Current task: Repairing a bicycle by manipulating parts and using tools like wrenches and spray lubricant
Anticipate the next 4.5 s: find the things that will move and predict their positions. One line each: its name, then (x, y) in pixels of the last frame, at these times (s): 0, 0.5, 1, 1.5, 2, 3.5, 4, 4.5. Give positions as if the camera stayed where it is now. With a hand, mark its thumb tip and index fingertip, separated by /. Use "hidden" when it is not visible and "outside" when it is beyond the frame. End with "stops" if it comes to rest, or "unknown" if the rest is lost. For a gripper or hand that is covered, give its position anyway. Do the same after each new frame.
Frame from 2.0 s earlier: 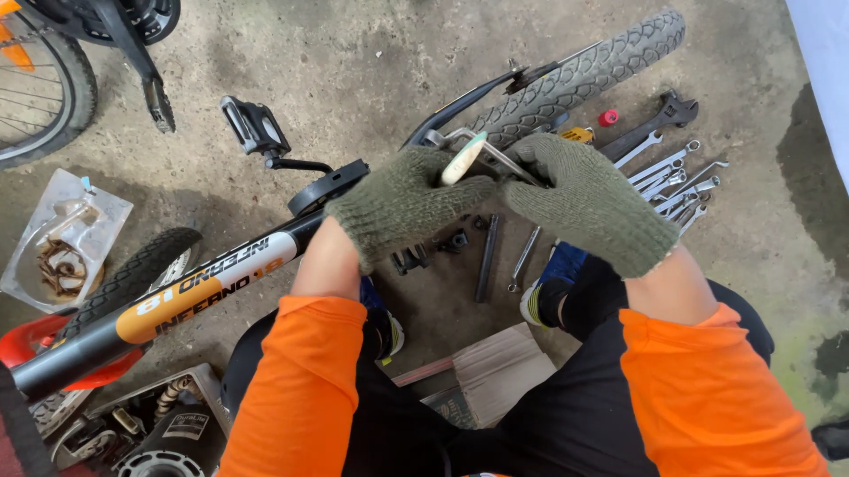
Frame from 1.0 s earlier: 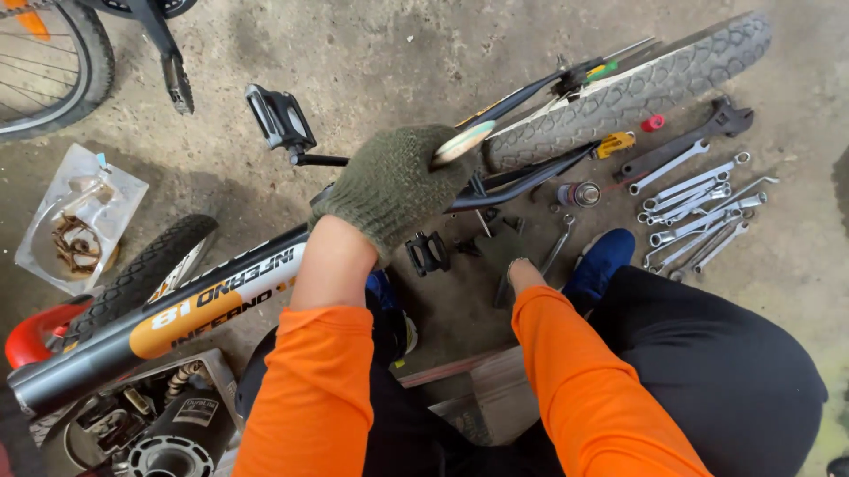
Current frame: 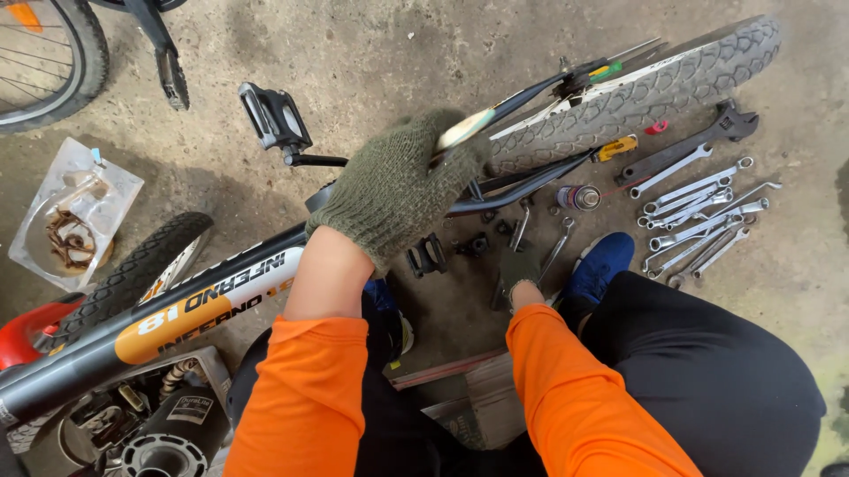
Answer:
white and green toothbrush: (459, 133) (448, 120) (443, 135) (528, 173) (464, 256) (510, 177) (447, 105) (451, 100)
offset ring wrench: (520, 232) (523, 232) (530, 275) stops
left hand: (475, 146)/(464, 121) (464, 133)/(450, 97) (449, 133)/(492, 106) (521, 220)/(514, 69) (387, 151)/(396, 108) (522, 138)/(514, 112) (469, 113)/(453, 61) (463, 127)/(463, 61)
right hand: (491, 237)/(502, 238) (509, 246)/(531, 245) (514, 243)/(524, 240) (547, 179)/(524, 141) (474, 268)/(454, 254) (496, 265)/(499, 232) (594, 198)/(635, 192) (574, 205)/(603, 191)

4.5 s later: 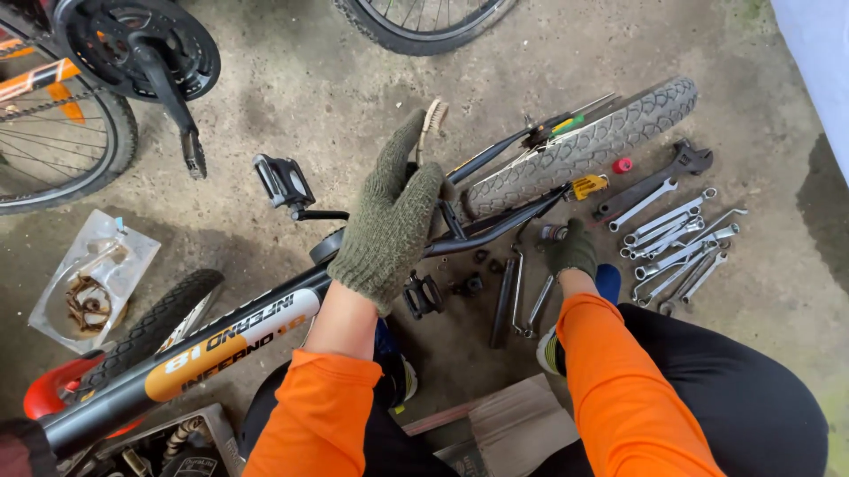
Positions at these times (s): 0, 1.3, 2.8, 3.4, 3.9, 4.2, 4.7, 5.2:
white and green toothbrush: (421, 152) (493, 182) (465, 151) stops
blue spray lubricant can with red straw: (553, 233) (559, 315) (589, 309) (599, 311) (590, 308) (598, 316) (601, 313) (604, 310)
left hand: (430, 172)/(428, 122) (511, 208)/(501, 143) (466, 176)/(481, 131) (467, 174)/(480, 129) (468, 170)/(479, 131) (467, 174)/(481, 132) (466, 178)/(468, 133) (464, 178)/(468, 124)
right hand: (554, 239)/(580, 225) (565, 234)/(599, 149) (513, 252)/(560, 191) (525, 243)/(580, 198) (516, 244)/(562, 189) (523, 238)/(559, 196) stops

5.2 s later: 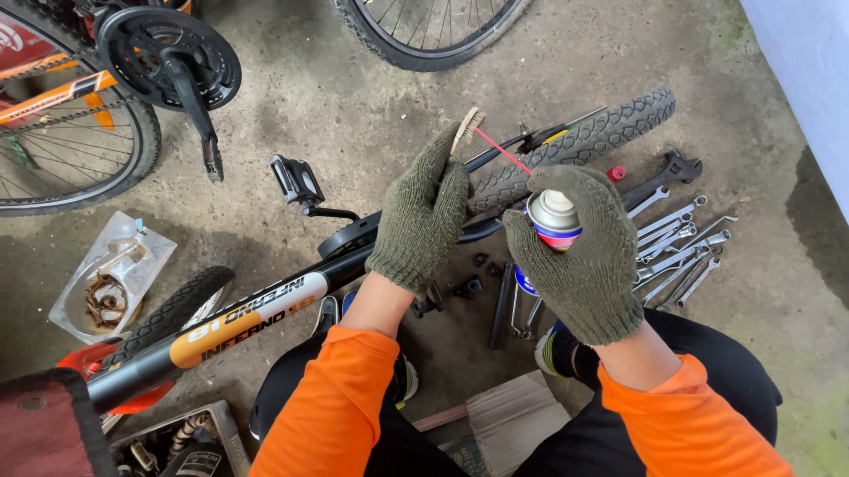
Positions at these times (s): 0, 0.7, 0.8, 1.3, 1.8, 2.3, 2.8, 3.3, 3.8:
white and green toothbrush: (456, 148) (466, 142) (467, 143) (470, 149) (468, 147) (467, 147) (442, 138) (461, 146) (452, 134)
blue spray lubricant can with red straw: (548, 235) (551, 236) (554, 236) (560, 235) (558, 233) (557, 233) (605, 222) (601, 243) (570, 248)
left hand: (457, 175)/(460, 127) (458, 182)/(461, 124) (459, 182)/(468, 123) (460, 183)/(464, 132) (462, 187)/(463, 131) (461, 183)/(461, 135) (437, 171)/(441, 126) (452, 171)/(459, 126) (452, 158)/(454, 116)
right hand: (513, 220)/(541, 180) (516, 222)/(539, 184) (520, 216)/(544, 182) (528, 218)/(554, 181) (526, 212)/(547, 180) (525, 215)/(546, 182) (590, 191)/(636, 136) (597, 216)/(637, 190) (563, 244)/(591, 220)

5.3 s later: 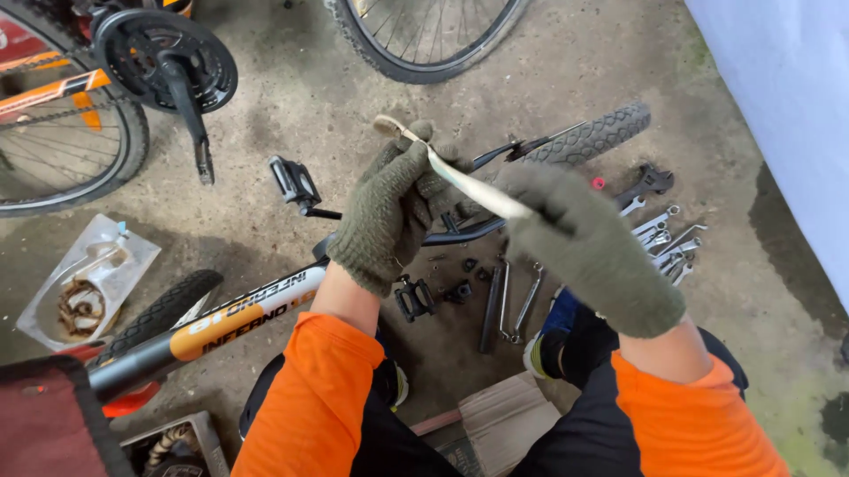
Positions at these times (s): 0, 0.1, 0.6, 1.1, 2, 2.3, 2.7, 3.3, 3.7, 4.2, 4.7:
white and green toothbrush: (458, 178) (470, 162) (484, 215) (437, 226) (445, 249) (450, 247) (450, 250) (485, 221) (496, 223) (492, 217) (503, 223)
left hand: (413, 156)/(427, 126) (414, 155)/(425, 138) (362, 206)/(358, 182) (410, 271)/(414, 237) (431, 257)/(423, 241) (430, 253)/(421, 245) (431, 258)/(419, 246) (425, 250)/(416, 243) (425, 249)/(416, 239) (423, 251)/(417, 242) (426, 253)/(417, 246)
right hand: (516, 236)/(494, 186) (539, 189)/(526, 149) (570, 192)/(554, 205) (521, 196)/(503, 227) (413, 248)/(433, 270) (440, 248)/(438, 261) (429, 247)/(443, 273) (484, 187)/(490, 188) (504, 195)/(486, 170) (530, 179)/(527, 169) (513, 207)/(508, 189)

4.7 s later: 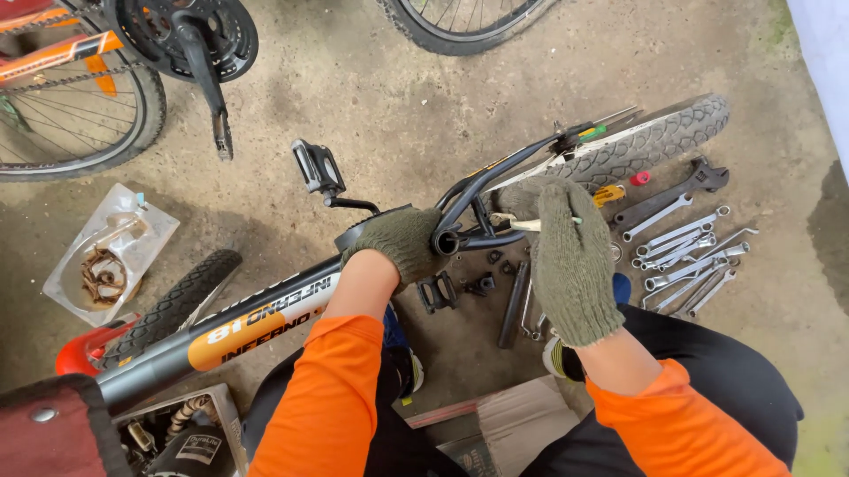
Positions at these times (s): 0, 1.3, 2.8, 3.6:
white and green toothbrush: (533, 224) (537, 251) (492, 230) (490, 221)
right hand: (547, 207)/(542, 186) (553, 277)/(552, 264) (493, 258)/(502, 218) (493, 267)/(512, 218)

